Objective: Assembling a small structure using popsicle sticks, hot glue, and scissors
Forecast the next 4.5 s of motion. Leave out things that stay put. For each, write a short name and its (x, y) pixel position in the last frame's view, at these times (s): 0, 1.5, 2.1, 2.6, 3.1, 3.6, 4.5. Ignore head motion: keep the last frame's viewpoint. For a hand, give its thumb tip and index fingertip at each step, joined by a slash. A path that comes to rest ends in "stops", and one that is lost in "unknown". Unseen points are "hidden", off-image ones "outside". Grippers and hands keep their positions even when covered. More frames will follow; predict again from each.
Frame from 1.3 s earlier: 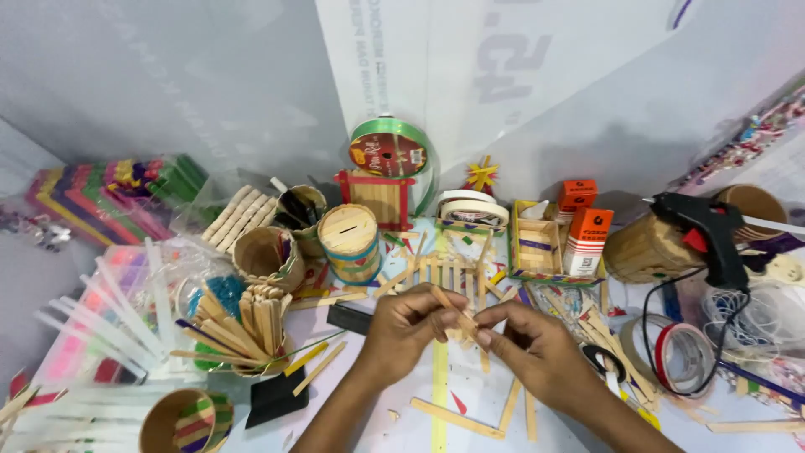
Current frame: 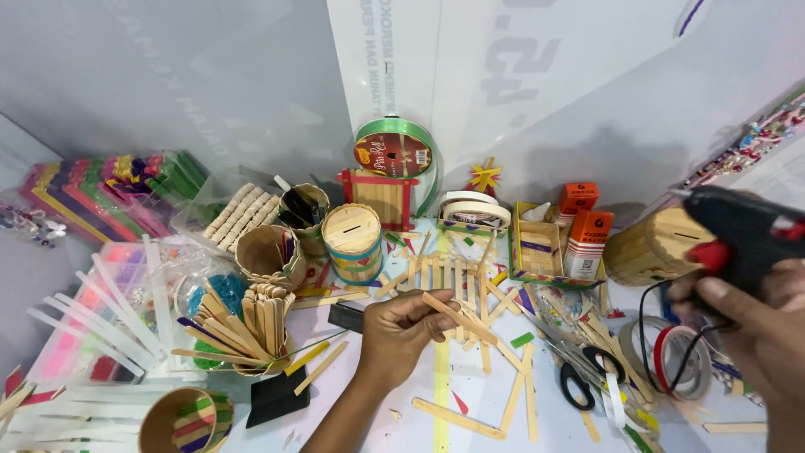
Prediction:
black hot glue gun: (748, 237) (522, 322) (526, 323) (528, 323) (533, 320) (541, 315) (555, 310)
plain popsicle stick: (459, 318) (455, 324) (458, 325) (461, 323) (457, 318) (447, 311) (437, 303)
left hand: (453, 320)/(451, 297) (477, 341)/(475, 334) (468, 337)/(467, 320) (464, 333)/(462, 323) (452, 326)/(449, 301) (439, 318)/(436, 294) (425, 309)/(420, 287)
right hand: (700, 284)/(698, 259) (516, 352)/(537, 378) (522, 355)/(534, 378) (526, 354)/(551, 377) (529, 350)/(567, 383) (536, 346)/(542, 363) (551, 340)/(552, 358)

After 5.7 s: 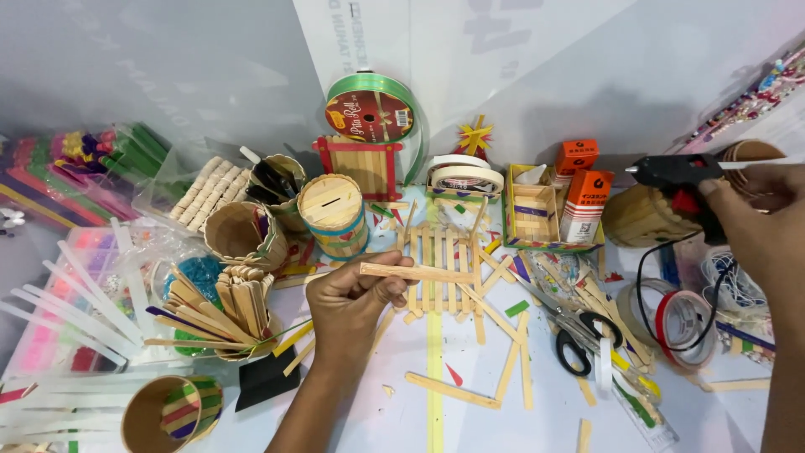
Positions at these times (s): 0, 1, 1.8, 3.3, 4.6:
plain popsicle stick: (418, 273) (411, 274) (455, 301) (453, 299) (466, 291)
plain popsicle stick: (489, 311) (518, 283) (444, 303) (440, 302) (458, 293)
left hand: (403, 279)/(397, 257) (398, 279)/(392, 256) (443, 307)/(439, 283) (442, 306)/(438, 283) (421, 294)/(429, 265)
right hand: (710, 180)/(748, 172) (532, 305)/(533, 294) (483, 320)/(483, 295) (475, 316)/(477, 297) (514, 303)/(507, 312)

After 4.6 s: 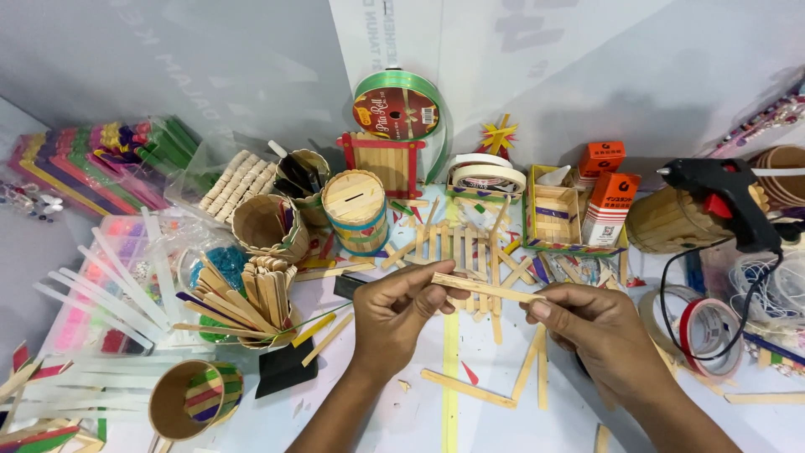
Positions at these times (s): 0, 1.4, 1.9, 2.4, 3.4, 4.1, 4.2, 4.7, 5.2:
plain popsicle stick: (487, 289) (494, 299) (484, 307) (487, 313) (498, 303) (493, 315) (494, 312) (488, 314) (494, 310)
plain popsicle stick: (487, 288) (494, 297) (484, 305) (487, 311) (498, 302) (493, 314) (494, 311) (488, 313) (494, 309)
left hand: (444, 290)/(451, 262) (455, 292)/(459, 287) (467, 305)/(470, 300) (476, 306)/(480, 309) (461, 301)/(462, 275) (475, 293)/(485, 317) (495, 313)/(486, 300) (481, 298)/(472, 312) (491, 317)/(477, 297)
right hand: (534, 304)/(527, 312) (534, 318)/(533, 278) (494, 310)/(493, 304) (501, 307)/(495, 311) (545, 303)/(529, 308) (516, 312)/(500, 313) (526, 309)/(510, 313) (496, 331)/(505, 305) (541, 308)/(524, 310)

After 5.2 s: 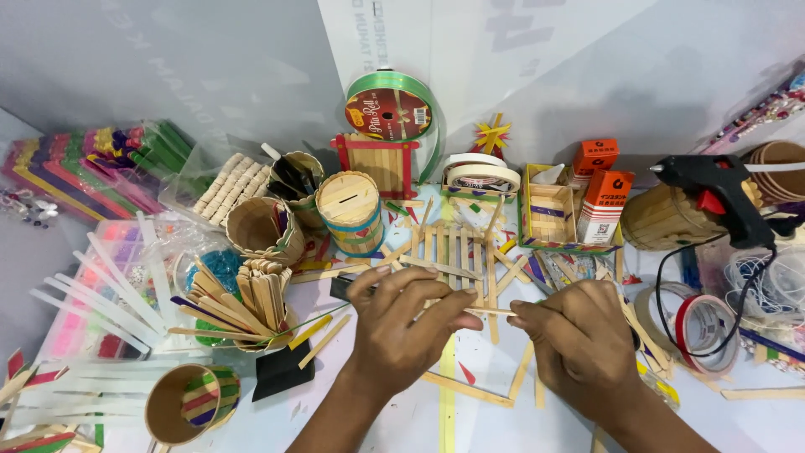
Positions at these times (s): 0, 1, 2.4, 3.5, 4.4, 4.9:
plain popsicle stick: (488, 311) (499, 306) (478, 318) (477, 329) (459, 252) (449, 263)
plain popsicle stick: (488, 310) (499, 305) (478, 318) (477, 329) (459, 251) (448, 262)
left hand: (485, 318)/(471, 298) (465, 312)/(447, 264) (476, 309)/(457, 284) (455, 296)/(477, 300) (373, 257)/(372, 247) (390, 268)/(394, 262)
right hand: (535, 307)/(518, 310) (517, 314)/(516, 311) (490, 348)/(490, 352) (484, 341)/(487, 346) (500, 264)/(493, 258) (493, 268)/(485, 264)

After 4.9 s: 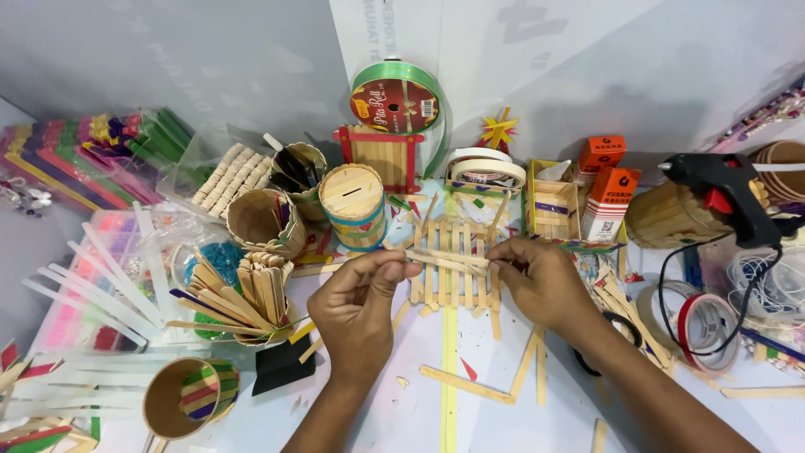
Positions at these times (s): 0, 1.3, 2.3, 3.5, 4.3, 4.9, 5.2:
plain popsicle stick: (453, 258) (486, 269) (549, 281) (532, 294) (540, 292) (527, 319) (518, 324)
plain popsicle stick: (453, 257) (486, 268) (549, 279) (532, 292) (540, 292) (527, 319) (518, 324)
slatted popsicle stick structure: (455, 264) (455, 264) (455, 264) (460, 263) (463, 257) (467, 251) (467, 247)
plain popsicle stick: (447, 264) (447, 264) (452, 269) (428, 342) stops
left hand: (395, 262)/(399, 256) (448, 279)/(449, 279) (448, 270)/(449, 266) (430, 295)/(416, 275) (425, 279)/(381, 223) (422, 276)/(373, 217) (420, 273)/(374, 218)
right hand: (496, 263)/(488, 260) (520, 264)/(517, 251) (555, 281)/(557, 269) (536, 295)/(532, 286) (543, 286)/(533, 294) (529, 295)/(535, 328) (521, 301)/(531, 330)

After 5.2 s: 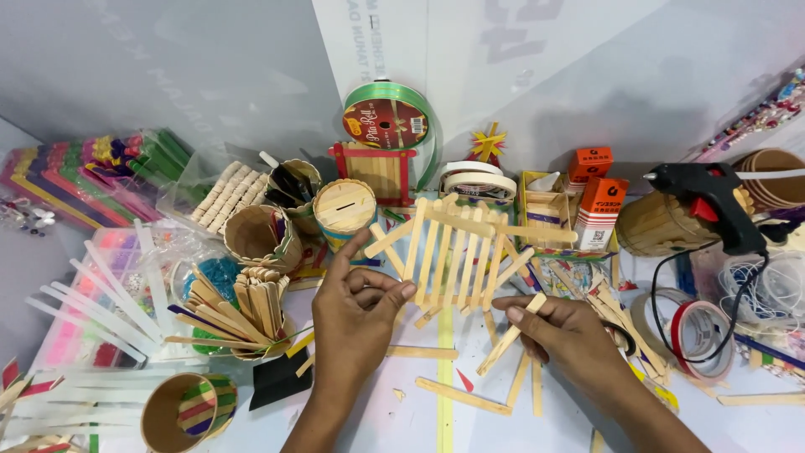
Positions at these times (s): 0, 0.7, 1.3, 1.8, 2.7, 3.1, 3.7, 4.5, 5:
plain popsicle stick: (511, 333) (528, 315) (535, 313) (606, 312) (600, 313) (577, 314) (564, 314) (593, 312) (544, 313)
plain popsicle stick: (511, 333) (528, 315) (535, 313) (606, 312) (600, 313) (577, 314) (564, 314) (593, 312) (544, 313)
slatted popsicle stick structure: (455, 258) (470, 248) (471, 249) (460, 243) (465, 250) (469, 252) (471, 252) (463, 249) (459, 240)
left hand: (412, 285)/(367, 231) (429, 286)/(410, 288) (434, 287)/(433, 300) (425, 285)/(428, 287) (437, 290)/(439, 298) (441, 292)/(438, 307) (440, 290)/(440, 302) (434, 287)/(429, 306) (427, 281)/(413, 313)
right hand: (513, 311)/(524, 339) (530, 297)/(522, 292) (541, 298)/(529, 298) (610, 302)/(610, 293) (570, 298)/(570, 285) (548, 295)/(558, 281) (537, 299)/(548, 286) (555, 296)/(562, 286) (530, 335)/(527, 336)

